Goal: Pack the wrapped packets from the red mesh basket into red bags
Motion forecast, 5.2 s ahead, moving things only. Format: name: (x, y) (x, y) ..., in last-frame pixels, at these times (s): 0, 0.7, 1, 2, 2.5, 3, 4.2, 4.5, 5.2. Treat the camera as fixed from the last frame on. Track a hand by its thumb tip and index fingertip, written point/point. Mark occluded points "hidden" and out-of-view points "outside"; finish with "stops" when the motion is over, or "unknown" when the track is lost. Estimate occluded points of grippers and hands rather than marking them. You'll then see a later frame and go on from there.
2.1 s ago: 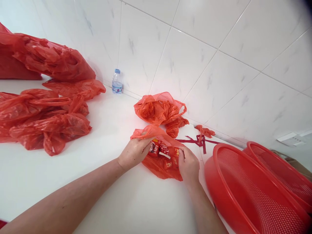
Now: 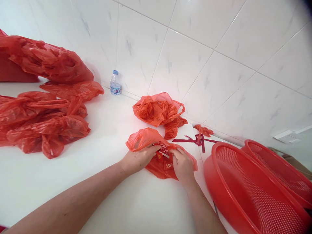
red plastic bag with packets: (161, 155) (160, 152) (159, 157) (162, 162) (160, 163) (165, 164) (162, 165) stops
red LOVE snack packet: (154, 152) (154, 152) (154, 152) (154, 152) (154, 152) (154, 152) (155, 157) stops
red and white snack packet: (164, 151) (164, 151) (164, 151) (164, 151) (164, 151) (164, 151) (167, 161) (171, 158) hidden
left hand: (155, 151)/(160, 149) (149, 143)/(153, 126) (143, 164)/(151, 135) (159, 160)/(162, 148) (167, 188)/(164, 192) (160, 157)/(165, 149) (154, 155)/(155, 154) (155, 154)/(158, 151) (156, 156)/(161, 152)
right hand: (176, 154)/(168, 151) (171, 152)/(169, 147) (171, 170)/(166, 156) (176, 155)/(173, 143) (176, 158)/(173, 145) (175, 160)/(170, 143) (170, 159)/(169, 154) (177, 156)/(173, 148) (166, 157)/(164, 157)

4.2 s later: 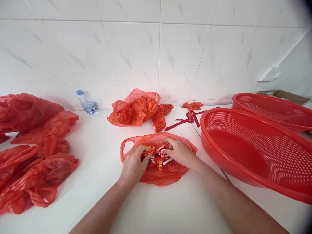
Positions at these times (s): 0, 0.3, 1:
left hand: (148, 154)/(148, 153) (148, 153)/(151, 149) (149, 154)/(153, 148)
right hand: (165, 150)/(163, 146) (171, 145)/(164, 139) (159, 151)/(157, 152)

